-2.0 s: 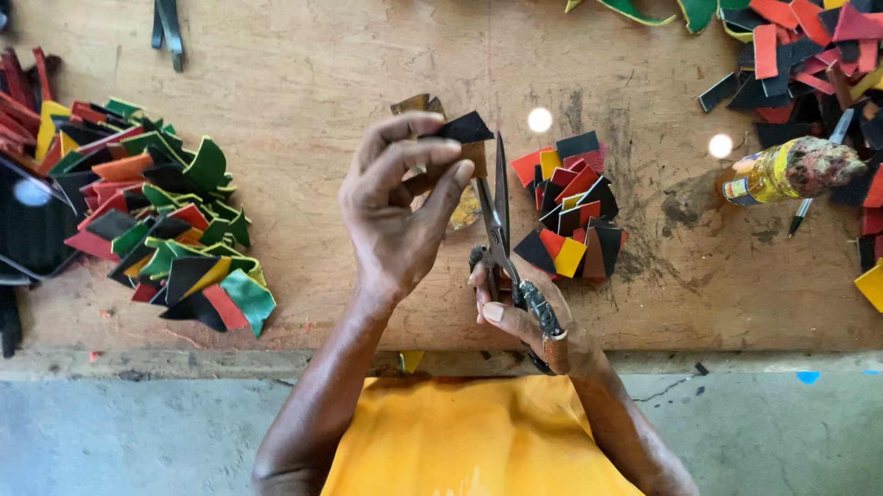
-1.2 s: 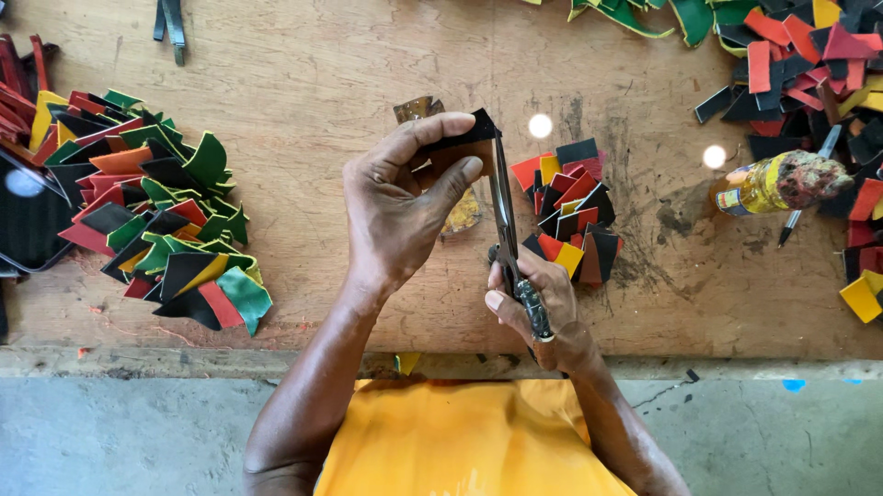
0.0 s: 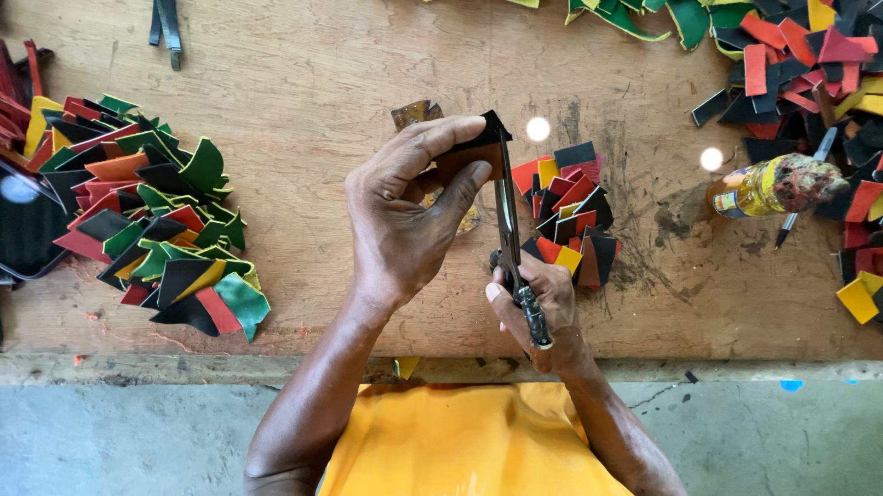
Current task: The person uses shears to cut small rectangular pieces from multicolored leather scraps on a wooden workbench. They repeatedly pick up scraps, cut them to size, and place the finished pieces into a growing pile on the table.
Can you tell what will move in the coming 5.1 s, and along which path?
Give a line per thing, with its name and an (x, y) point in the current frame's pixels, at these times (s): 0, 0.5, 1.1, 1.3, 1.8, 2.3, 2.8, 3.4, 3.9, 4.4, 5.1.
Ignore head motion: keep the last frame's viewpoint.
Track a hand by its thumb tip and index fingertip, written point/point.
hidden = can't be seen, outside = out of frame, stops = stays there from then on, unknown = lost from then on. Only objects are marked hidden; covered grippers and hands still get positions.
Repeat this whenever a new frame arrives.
black-handled shears: (512, 259) (516, 251) (513, 251) (511, 250) (512, 254) (641, 244) (655, 222) (666, 222) stops
small brown and black leather piece: (473, 149) (487, 160) (490, 168) (489, 169) (501, 192) (461, 182) (435, 189) (499, 181) (505, 166) (508, 144) (483, 51)
worn brown rectangular template: (436, 164) (436, 164) (436, 164) (436, 164) (436, 164) (436, 164) (436, 164) (519, 154) (533, 138) (532, 141) (505, 26)
left hand: (482, 171)/(480, 123) (495, 181)/(495, 135) (498, 187)/(501, 143) (496, 188)/(498, 144) (507, 210)/(512, 172) (467, 185)/(473, 170) (432, 191)/(361, 120) (500, 187)/(506, 140) (495, 150)/(497, 125) (498, 137)/(502, 116) (484, 40)/(471, 30)
right hand: (491, 286)/(495, 289) (490, 282)/(497, 283) (492, 272)/(492, 275) (491, 273)/(492, 278) (497, 280)/(501, 285) (615, 265)/(637, 272) (644, 261)/(675, 255) (558, 201)/(582, 155) (539, 165)/(534, 138) (527, 158)/(536, 141) outside

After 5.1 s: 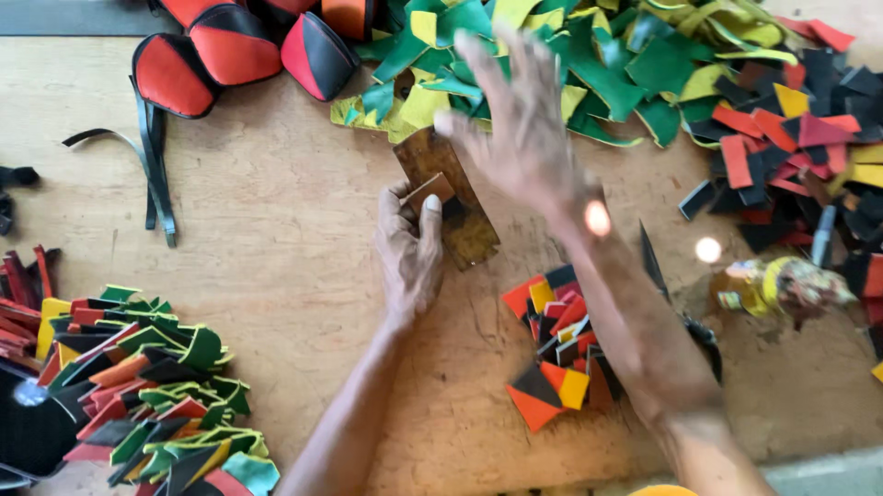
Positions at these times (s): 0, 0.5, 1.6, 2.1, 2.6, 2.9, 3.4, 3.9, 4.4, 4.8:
small brown and black leather piece: (436, 201) (440, 213) (413, 243) (415, 239) (423, 237) (421, 235) (421, 240) (421, 233) (424, 243) (431, 251)
worn brown rectangular template: (447, 197) (449, 211) (420, 248) (421, 245) (433, 245) (431, 242) (430, 247) (428, 243) (433, 257) (442, 264)
long green leather strip: hidden hidden hidden hidden hidden hidden hidden (573, 129) (507, 197) (485, 194)
bunch of green and yellow leather scraps: (538, 66) (529, 99) (525, 157) (524, 154) (524, 153) (522, 151) (517, 168) stops
left hand: (434, 195)/(422, 183) (435, 211)/(422, 194) (409, 238)/(397, 218) (409, 237)/(398, 213) (421, 238)/(411, 217) (420, 236)/(411, 214) (420, 238)/(407, 216) (418, 235)/(408, 212) (424, 244)/(419, 216) (442, 265)/(433, 225)
right hand: (434, 120)/(463, 39) (458, 151)/(456, 98) (532, 173)/(548, 136) (547, 185)/(558, 136) (551, 136)/(563, 118) (533, 111)/(556, 101) (541, 145)/(532, 134) (574, 108)/(589, 116) (502, 218)/(503, 178) (494, 222)/(494, 189)

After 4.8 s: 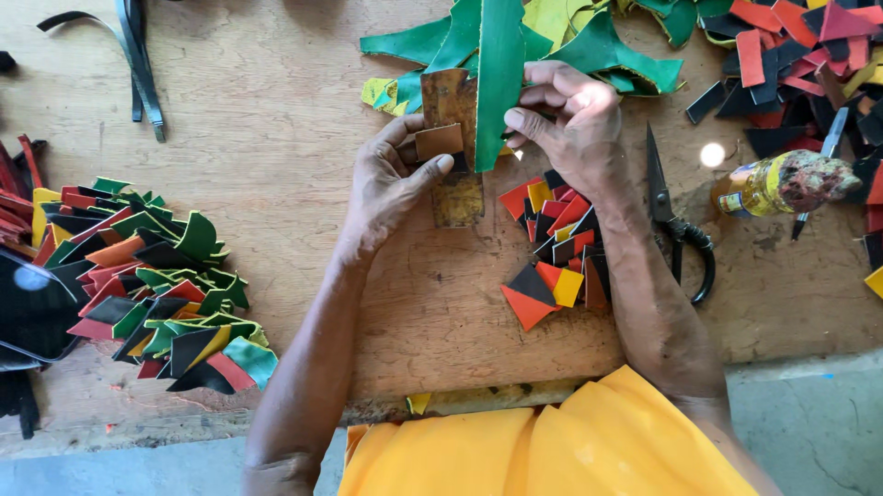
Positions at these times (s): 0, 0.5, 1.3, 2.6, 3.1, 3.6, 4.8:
small brown and black leather piece: (440, 146) (447, 151) (400, 118) (409, 143) (419, 144) (401, 141) (406, 144)
worn brown rectangular template: (451, 149) (459, 155) (410, 116) (425, 138) (434, 142) (410, 138) (420, 137)
long green leather strip: (499, 80) (487, 88) (467, 123) (465, 179) (472, 182) (467, 165) (466, 128)
left hand: (450, 160)/(443, 119) (455, 163)/(446, 127) (408, 125)/(395, 92) (435, 139)/(418, 116) (445, 146)/(429, 125) (426, 134)/(404, 94) (429, 130)/(404, 100)
right hand: (507, 113)/(509, 75) (498, 121)/(501, 92) (494, 146)/(483, 118) (465, 142)/(465, 113) (465, 138)/(468, 119) (478, 148)/(480, 97) (461, 151)/(473, 125)

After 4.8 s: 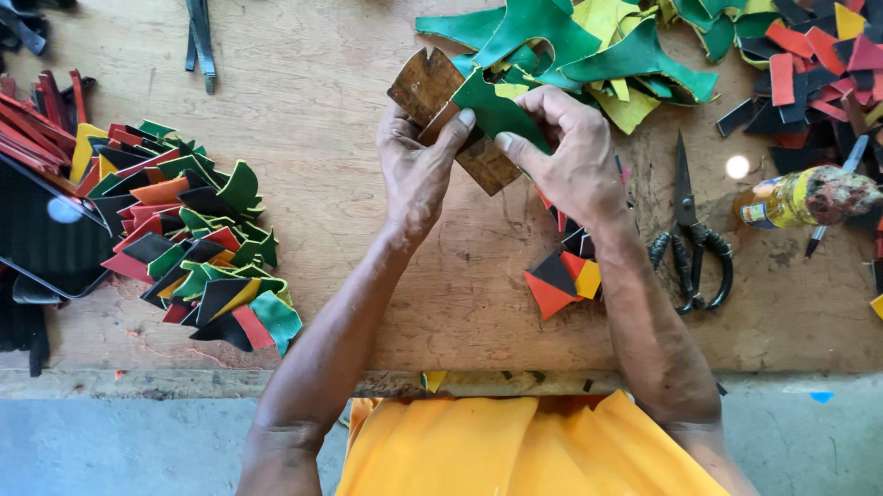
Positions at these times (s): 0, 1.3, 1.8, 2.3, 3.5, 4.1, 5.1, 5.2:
black-handled shears: (687, 220) hidden (687, 217) (626, 293) (560, 266) (562, 262) (552, 267) (553, 267)
small brown and black leather piece: (441, 127) (481, 217) (489, 202) (511, 202) (515, 216) (518, 219) stops
worn brown rectangular template: (455, 121) (485, 210) (492, 193) (512, 189) (518, 199) (522, 206) (513, 211) (515, 212)
long green leather strip: (502, 116) (528, 161) (533, 132) (558, 116) (557, 123) (561, 128) stops
left hand: (466, 116)/(445, 84) (491, 193)/(488, 166) (492, 179)/(494, 150) (513, 173)/(511, 132) (507, 186)/(507, 151) (511, 190)/(510, 155) (506, 191)/(509, 148) (509, 191)/(508, 148)
right hand: (496, 137)/(509, 113) (569, 180)/(589, 124) (677, 282)/(705, 257) (611, 361)/(630, 359) (547, 323)/(566, 322) (547, 313)/(566, 312) (541, 303)/(553, 307) (542, 301)/(552, 306)

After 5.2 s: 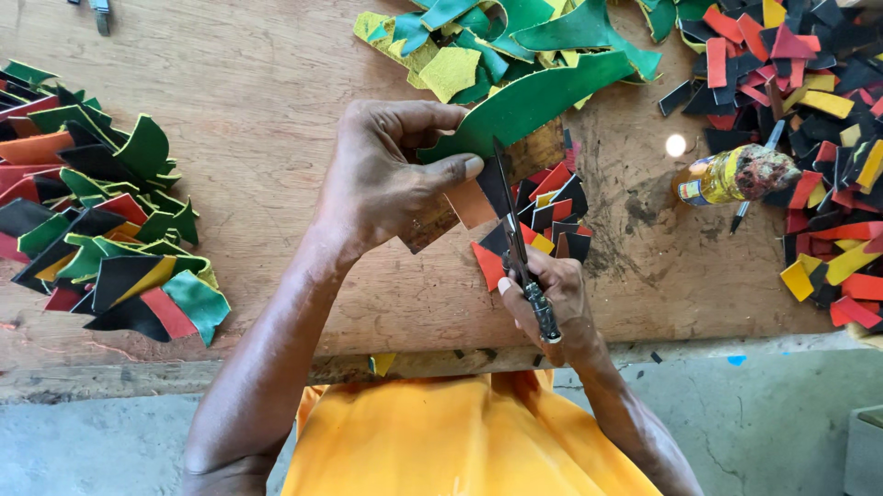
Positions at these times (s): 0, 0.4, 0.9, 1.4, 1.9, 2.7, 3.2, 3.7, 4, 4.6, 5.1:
black-handled shears: (517, 245) (515, 245) (518, 234) (517, 230) (513, 229) (525, 206) (636, 162) (627, 152) stops
small brown and black leather piece: (480, 197) (477, 198) hidden hidden hidden hidden (425, 162) (438, 161) (476, 173) (475, 177) (471, 159)
worn brown rectangular template: (481, 186) (479, 186) (447, 148) (412, 108) stops
long green leather strip: (528, 105) (528, 103) (514, 82) (543, 102) (549, 103) (544, 120) stops
small green leather piece: hidden hidden hidden hidden hidden hidden hidden (432, 131) (437, 160) (438, 151) (422, 142)
left hand: (478, 163)/(477, 116) (477, 163)/(470, 118) (488, 145)/(475, 102) (490, 142)/(493, 135) (494, 146)/(495, 139) (499, 147)/(500, 136) (435, 155)/(434, 130) (420, 143)/(428, 135) (434, 160)/(440, 146) (426, 162)/(429, 136) (409, 148)/(414, 130)
right hand: (504, 280)/(513, 285) (499, 283)/(512, 291) (502, 281)/(517, 286) (491, 272)/(508, 274) (494, 268)/(506, 272) (514, 240)/(515, 256) (615, 187)/(645, 197) (543, 200)/(548, 174) (482, 179)/(490, 159) (485, 176)/(496, 157) (477, 163)/(487, 132)

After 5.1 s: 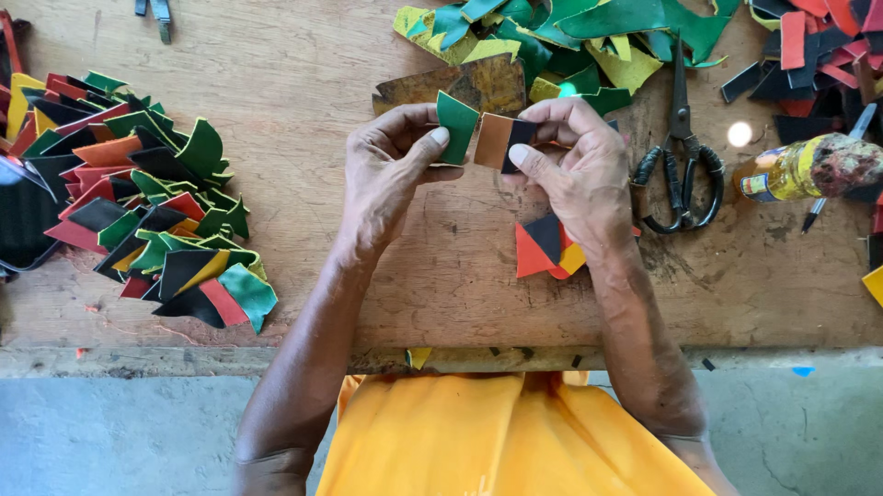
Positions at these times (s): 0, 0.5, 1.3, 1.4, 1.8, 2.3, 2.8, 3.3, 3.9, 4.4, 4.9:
small brown and black leather piece: (505, 145) (510, 142) (490, 158) (485, 170) (484, 164) (448, 137) (452, 133) (441, 140) stops
small green leather piece: (455, 128) (451, 121) (456, 134) (455, 138) (474, 120) (512, 106) (507, 100) (503, 103) (486, 120) (482, 126) (481, 127)
left hand: (441, 134)/(447, 116) (440, 133)/(444, 105) (464, 158)/(458, 117) (463, 163)/(455, 118) (475, 177)/(458, 101) (437, 132)/(427, 92) (381, 96)/(429, 87) (448, 147)/(430, 95) (446, 151)/(450, 110) (417, 123)/(451, 112) (424, 128)/(450, 111)
right hand: (511, 149)/(523, 116) (511, 146)/(508, 120) (489, 152)/(495, 109) (488, 153)/(492, 110) (496, 131)/(499, 100) (520, 113)/(531, 103) (520, 113)/(521, 94) (517, 114)/(515, 98) (506, 129)/(500, 110) (503, 130)/(495, 113) (505, 130)/(492, 114)

